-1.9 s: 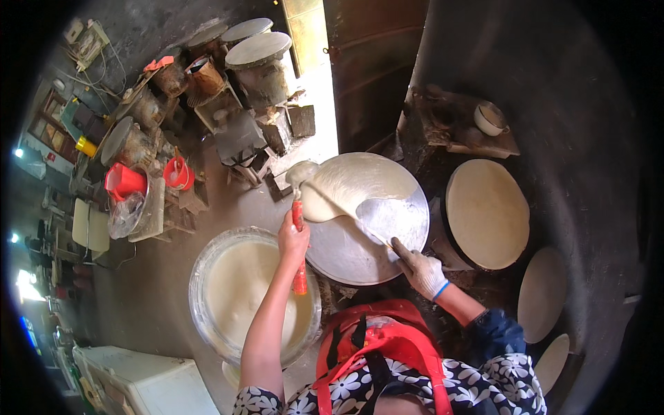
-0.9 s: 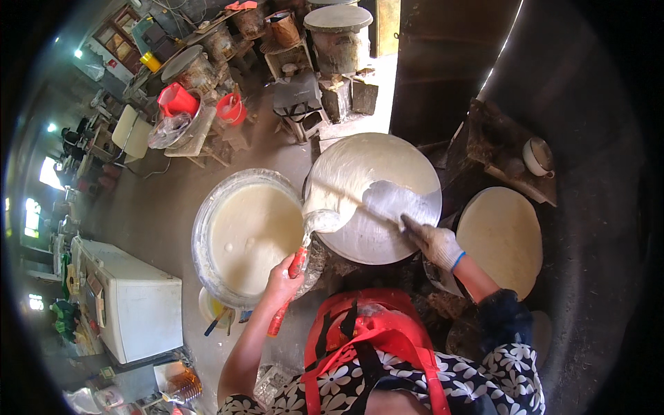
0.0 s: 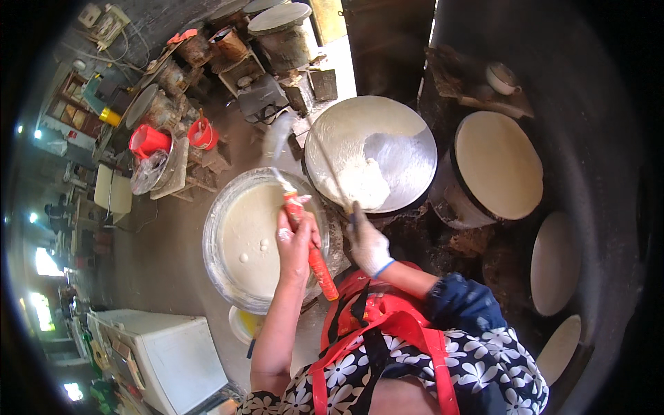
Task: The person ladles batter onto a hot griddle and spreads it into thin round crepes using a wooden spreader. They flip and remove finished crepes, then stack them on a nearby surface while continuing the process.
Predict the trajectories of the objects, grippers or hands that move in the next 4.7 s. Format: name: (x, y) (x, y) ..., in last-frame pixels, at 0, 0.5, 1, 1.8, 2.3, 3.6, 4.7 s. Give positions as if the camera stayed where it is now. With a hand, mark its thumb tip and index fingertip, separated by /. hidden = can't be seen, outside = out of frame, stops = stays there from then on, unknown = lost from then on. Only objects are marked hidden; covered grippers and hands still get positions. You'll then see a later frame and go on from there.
metal ladle with red handle: (294, 207) (275, 249) (295, 250) (339, 222) (351, 214) (343, 162) (309, 181)
long wooden spreader with blue handle: (332, 171) (380, 198) (398, 206) (420, 152) (387, 163) (395, 156) (417, 146)
left hand: (310, 213)/(304, 199) (286, 241)/(289, 243) (304, 253)/(307, 249) (346, 220)/(348, 220) (361, 218)/(361, 215) (352, 155)/(348, 160) (309, 165)/(338, 169)
right hand: (351, 226)/(359, 200) (393, 257)/(404, 232) (419, 267)/(428, 241) (441, 202)/(446, 180) (399, 192)/(401, 176) (409, 199)/(413, 176) (419, 189)/(429, 167)

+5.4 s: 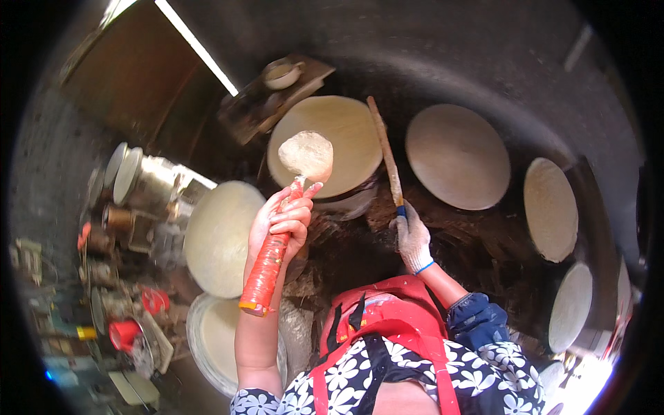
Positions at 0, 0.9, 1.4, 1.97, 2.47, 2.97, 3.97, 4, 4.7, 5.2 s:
metal ladle with red handle: (289, 202) (478, 150) (464, 138) (422, 124) (400, 120) (413, 131) (403, 200) (402, 204) (385, 144) (358, 187)
long wooden spreader with blue handle: (389, 161) (505, 182) (490, 166) (458, 142) (465, 141) (458, 159) (462, 167) (459, 175) (408, 149) (477, 181)
left hand: (289, 186)/(323, 180) (486, 151)/(481, 151) (465, 140)/(464, 133) (423, 128)/(423, 120) (405, 129)/(404, 118) (410, 136)/(412, 121) (408, 211)/(406, 195) (408, 213)/(405, 197) (396, 156)/(396, 143) (367, 196)/(370, 189)
right hand: (400, 217)/(404, 202) (488, 223)/(499, 216) (471, 208)/(487, 198) (447, 179)/(460, 169) (474, 180)/(479, 167) (461, 199)/(470, 182) (481, 187)/(476, 168) (480, 192)/(472, 172) (401, 196)/(415, 183) (461, 226)/(477, 214)

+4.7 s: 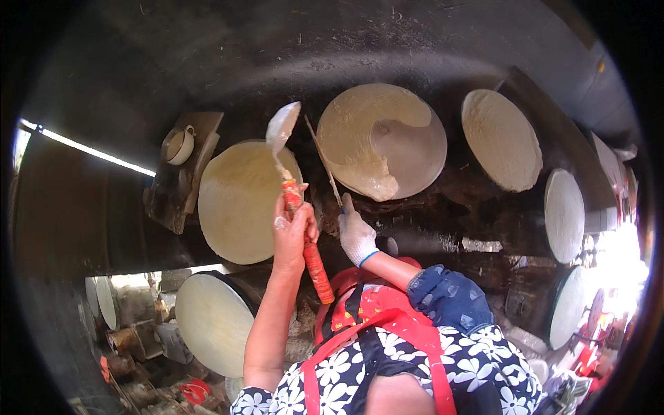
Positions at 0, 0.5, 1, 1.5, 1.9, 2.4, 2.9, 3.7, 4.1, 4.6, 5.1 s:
metal ladle with red handle: (292, 195) (291, 247) (315, 235) (347, 214) (362, 204) (360, 203) (342, 222) (354, 185) (353, 173) (353, 202) (337, 206)
long wooden spreader with blue handle: (326, 166) (411, 159) (425, 175) (430, 183) (426, 110) (400, 160) (399, 146) (392, 165) (382, 159) (373, 157) (379, 189)
left hand: (309, 204)/(303, 185) (302, 252)/(303, 241) (324, 241)/(327, 234) (357, 214)/(357, 210) (373, 207)/(371, 203) (370, 204)/(370, 204) (350, 228)/(356, 222) (362, 182)/(364, 181) (361, 162)/(358, 171) (361, 197)/(364, 194) (332, 195)/(361, 183)
right hand: (341, 217)/(349, 195) (415, 212)/(426, 191) (446, 225)/(450, 205) (464, 231)/(463, 213) (447, 159)/(451, 139) (413, 200)/(416, 178) (415, 193)/(421, 171) (404, 213)/(412, 189) (411, 208)/(411, 185) (412, 216)/(410, 189) (410, 229)/(408, 202)

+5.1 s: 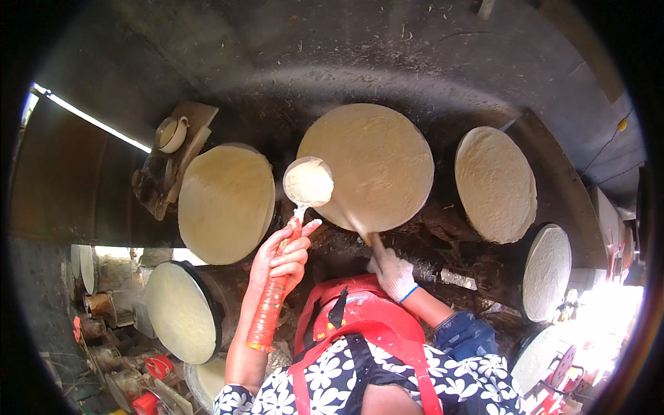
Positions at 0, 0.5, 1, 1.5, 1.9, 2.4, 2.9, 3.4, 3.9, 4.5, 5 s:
metal ladle with red handle: (289, 237) (213, 267) (173, 290) (158, 292) (169, 272) (324, 208) (422, 201) (427, 196) (470, 222) (520, 306) (526, 340)
long wooden spreader with blue handle: (351, 216) (385, 158) (276, 145) (237, 114) (292, 132) (558, 194) (545, 207) (568, 182) (582, 300) outside (474, 412)
smooth golden round crepe: (226, 204) (226, 204) (228, 205) (209, 203) (251, 217) (494, 170) (474, 192) (495, 181) (504, 315) outside outside
textured pale round crepe: (496, 185) (496, 185) (496, 185) (496, 185) (496, 185) (496, 185) (485, 191) (513, 179) (531, 311) hidden hidden
left hand: (288, 224)/(317, 219) (209, 258)/(231, 247) (168, 285)/(181, 271) (153, 286)/(163, 272) (162, 264)/(182, 254) (305, 198)/(349, 194) (409, 187)/(440, 189) (422, 185)/(447, 192) (465, 207)/(490, 224) (524, 293)/(526, 315) (533, 327)/(530, 345)
right hand: (374, 262)/(378, 234) (387, 215)/(398, 199) (264, 190)/(282, 175) (231, 190)/(243, 163) (280, 201)/(303, 176) (530, 207)/(532, 208) (524, 221)/(530, 223) (536, 215)/(555, 211) (548, 349)/(562, 341) outside outside

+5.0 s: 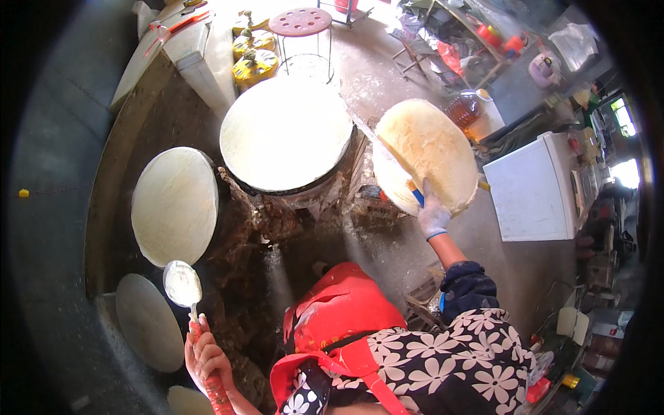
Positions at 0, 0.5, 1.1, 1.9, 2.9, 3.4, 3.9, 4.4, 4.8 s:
metal ladle with red handle: (198, 337) (184, 344) (171, 380) outside (431, 362) (416, 375) outside outside outside
long wooden spreader with blue handle: (389, 159) (339, 141) (140, 290) (245, 391) (421, 401) (415, 401) outside outside outside
left hand: (185, 336)/(202, 314) (178, 338)/(184, 321) (167, 377)/(163, 362) outside (435, 368)/(429, 365) (419, 382)/(414, 379) outside outside outside
right hand: (425, 203)/(428, 178) (355, 195)/(363, 169) (178, 299)/(167, 276) (262, 365)/(246, 364) (413, 405)/(411, 400) (408, 404)/(405, 398) outside outside outside

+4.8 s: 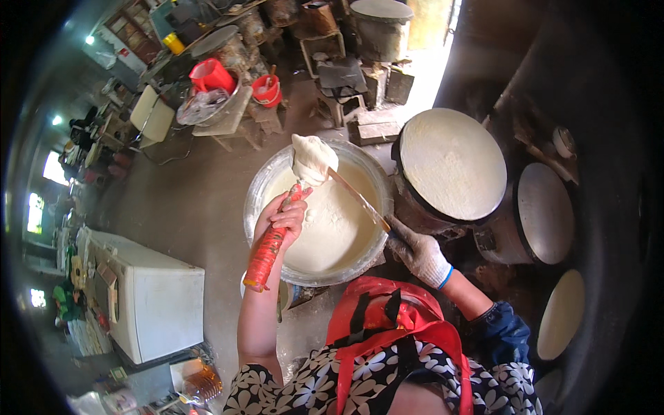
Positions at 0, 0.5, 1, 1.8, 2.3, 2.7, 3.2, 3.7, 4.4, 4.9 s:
metal ladle with red handle: (290, 202) (382, 192) (524, 216) (556, 217) (547, 202) (544, 200) (535, 191) (506, 173) (511, 182) (501, 198)
long wooden spreader with blue handle: (363, 201) (443, 176) (539, 255) (558, 255) (557, 231) (559, 242) (552, 227) (553, 227) (543, 212) (544, 209)
left hand: (285, 192)/(313, 189) (376, 182)/(404, 195) (523, 207)/(540, 223) (564, 213)/(561, 220) (549, 209)/(549, 199) (544, 204)/(545, 198) (536, 195)/(538, 189) (508, 178)/(509, 170) (513, 186)/(516, 179) (506, 205)/(503, 197)
right hand: (396, 245)/(391, 219) (485, 250)/(487, 222) (541, 318)/(546, 301) (541, 284)/(550, 280) (536, 250)/(543, 251) (537, 263)/(546, 265) (533, 247)/(542, 247) (544, 239)/(551, 238) (534, 250)/(542, 240) (550, 241)/(551, 227)

